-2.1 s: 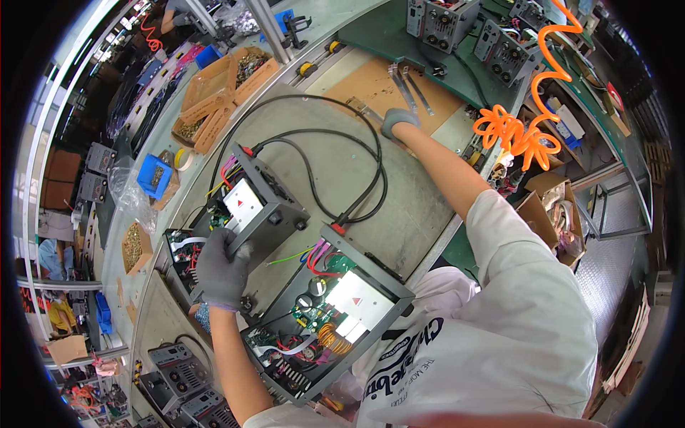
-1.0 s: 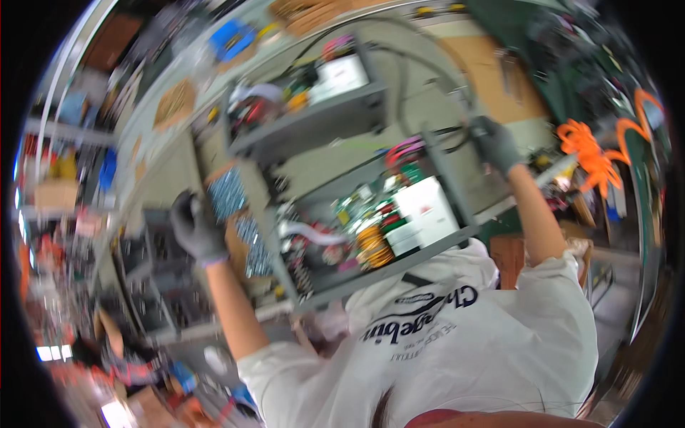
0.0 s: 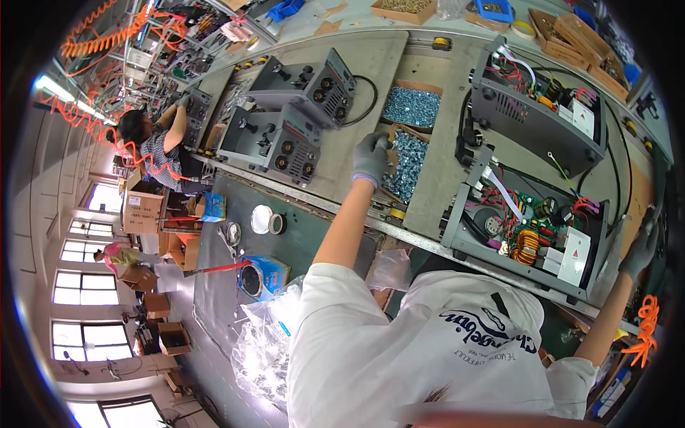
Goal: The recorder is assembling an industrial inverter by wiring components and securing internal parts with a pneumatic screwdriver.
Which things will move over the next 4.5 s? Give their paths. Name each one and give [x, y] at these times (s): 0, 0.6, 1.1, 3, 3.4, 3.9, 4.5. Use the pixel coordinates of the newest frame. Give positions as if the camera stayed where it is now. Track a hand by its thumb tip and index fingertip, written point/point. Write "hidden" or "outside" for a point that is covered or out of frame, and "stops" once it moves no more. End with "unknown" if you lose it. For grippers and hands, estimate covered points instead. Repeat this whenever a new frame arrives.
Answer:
bent silver metal strip: hidden [473, 54] [459, 83] [541, 93] [469, 230] hidden hidden
left hand: [381, 139]/[385, 137] [472, 83]/[491, 86] [449, 85]/[467, 94] [524, 155]/[512, 140] [433, 169]/[451, 166] [438, 174]/[451, 169] [437, 176]/[455, 173]
right hand: [647, 221]/[650, 209] [530, 110]/[520, 109] [522, 105]/[521, 87] [571, 93]/[547, 85] [482, 230]/[478, 226] [470, 239]/[473, 241] [471, 238]/[465, 235]

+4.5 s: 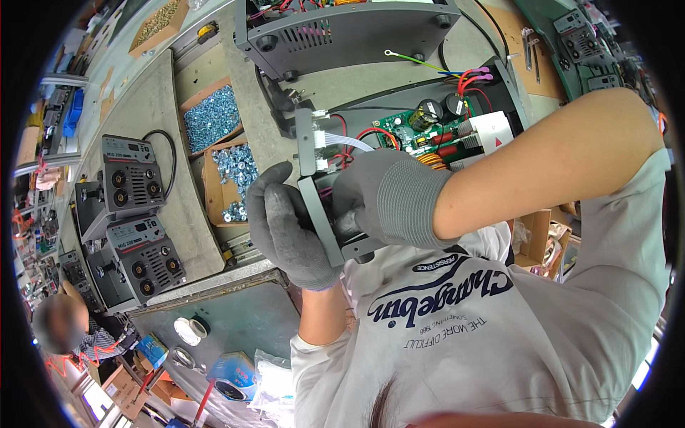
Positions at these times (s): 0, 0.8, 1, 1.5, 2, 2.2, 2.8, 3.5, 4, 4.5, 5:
bent silver metal strip: [541, 88] [541, 88] [541, 88] [541, 88] [541, 88] [541, 88] [498, 47] outside [441, 41] outside [482, 11]
left hand: [265, 192]/[285, 165] [267, 195]/[289, 168] [264, 194]/[286, 169] [271, 195]/[284, 171] [264, 183]/[268, 161] [257, 193]/[248, 174] [173, 128]/[185, 112] [521, 33]/[493, 37] [459, 5]/[431, 34] [451, 44]/[469, 39] [449, 82]/[479, 86]
right hand: [359, 215]/[351, 213] [351, 228]/[354, 212] [362, 215]/[360, 208] [361, 217]/[360, 210] [359, 219]/[360, 205] [375, 224]/[365, 204] [505, 61]/[504, 53] [478, 50]/[475, 26] [472, 28]/outside outside outside

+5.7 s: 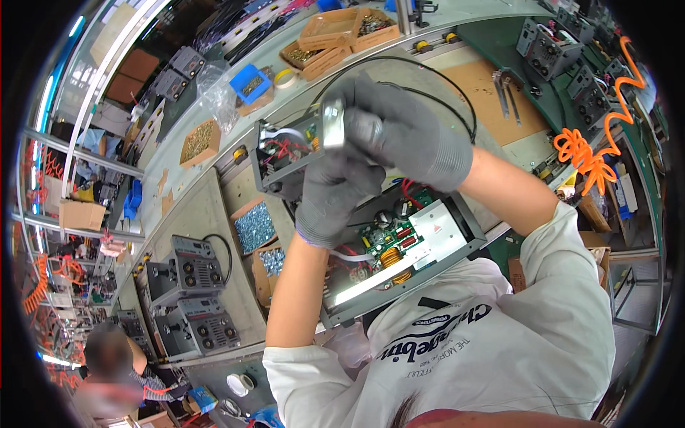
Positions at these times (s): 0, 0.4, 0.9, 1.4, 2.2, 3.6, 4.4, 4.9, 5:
bent silver metal strip: [334, 126] [264, 106] [277, 153] [283, 206] hidden hidden hidden hidden hidden
left hand: [372, 183]/[367, 191] [289, 167]/[304, 157] [266, 152]/[264, 137] [272, 176]/[263, 153] stops
right hand: [340, 120]/[320, 114] [263, 92]/[256, 109] [283, 151]/[284, 144] [296, 196]/[300, 189] [295, 197]/[296, 190] [296, 202]/[295, 193] [294, 202]/[293, 194] stops

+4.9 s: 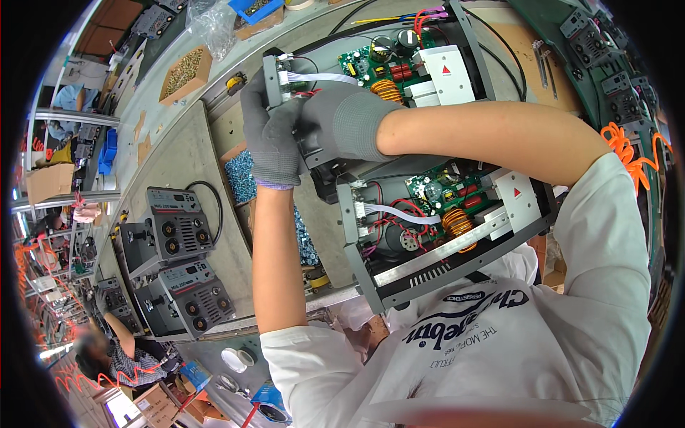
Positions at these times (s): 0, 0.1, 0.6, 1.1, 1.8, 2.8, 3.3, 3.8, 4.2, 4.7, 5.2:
bent silver metal strip: hidden hidden [316, 142] [305, 126] [299, 101] [353, 74] stops
red and gray pneumatic screwdriver: hidden hidden hidden hidden hidden hidden hidden hidden hidden [657, 146] [659, 176]
left hand: [292, 100]/[273, 69] [293, 101]/[274, 69] [294, 100]/[276, 66] [278, 97]/[268, 66] [263, 164]/[261, 160] [217, 123]/[230, 124] [264, 86]/[287, 98] [439, 112]/[453, 102] [447, 131]/[450, 135] [450, 134]/[443, 143] [433, 158]/[425, 175]
right hand: [317, 136]/[316, 127] [313, 137]/[316, 125] [330, 138]/[320, 128] [310, 122]/[303, 114] [306, 86]/[298, 77] [566, 184]/[581, 180] unknown

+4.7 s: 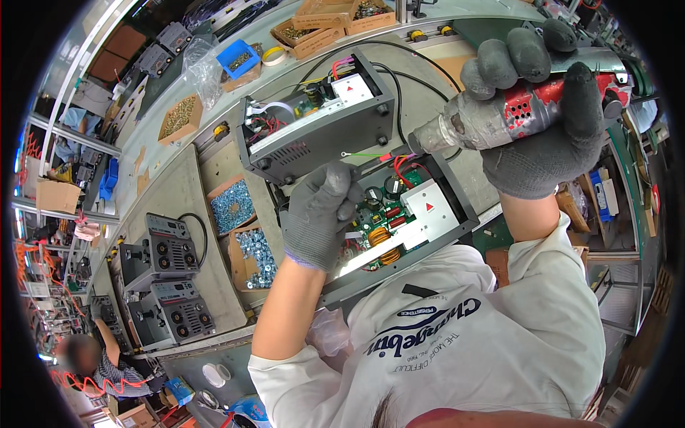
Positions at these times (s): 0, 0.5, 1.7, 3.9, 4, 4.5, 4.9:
bent silver metal strip: [370, 255] [370, 255] [392, 244] [374, 254] stops
red and gray pneumatic screwdriver: [517, 111] [531, 140] [457, 220] [453, 144] [475, 107] [528, 125] [524, 131]
left hand: [340, 167]/[354, 176] [334, 186]/[343, 201] [383, 248]/[364, 256] [363, 176]/[370, 182] [359, 172]/[370, 184] [366, 175]/[376, 174] [354, 171]/[373, 178]
right hand: [592, 93]/[560, 38] [623, 126]/[581, 57] [527, 225]/[463, 145] [366, 217]/[369, 131] [374, 195]/[379, 129] [575, 94]/[538, 62] [578, 86]/[544, 48]

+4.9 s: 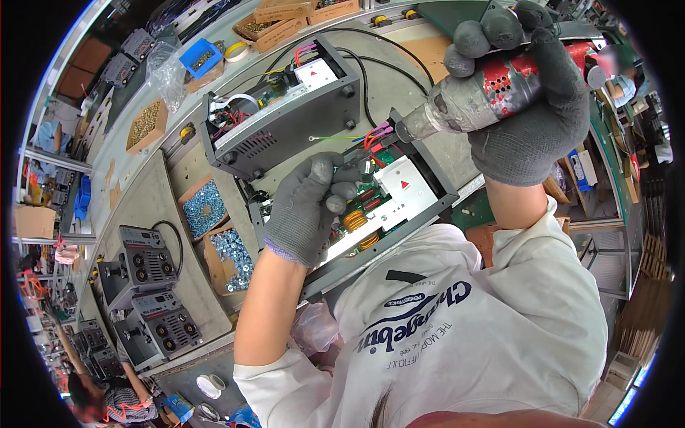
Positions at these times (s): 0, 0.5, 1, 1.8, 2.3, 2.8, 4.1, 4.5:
bent silver metal strip: [257, 116] [257, 116] [257, 116] [257, 116] [257, 116] [257, 116] [257, 116] [282, 108]
red and gray pneumatic screwdriver: [498, 89] [495, 90] [493, 103] [450, 169] [452, 157] [461, 90] outside outside
left hand: [321, 153]/[342, 161] [336, 159]/[353, 160] [328, 165]/[341, 161] [336, 154]/[342, 161] [326, 151]/[335, 152] [335, 164]/[345, 159] [253, 92]/[251, 106] [275, 103]/[260, 118]
right hand: [551, 39]/[512, 6] [545, 35]/[508, 6] [555, 56]/[522, 23] [467, 146]/[480, 113] [400, 183]/[425, 129] [364, 155]/[373, 93] outside outside

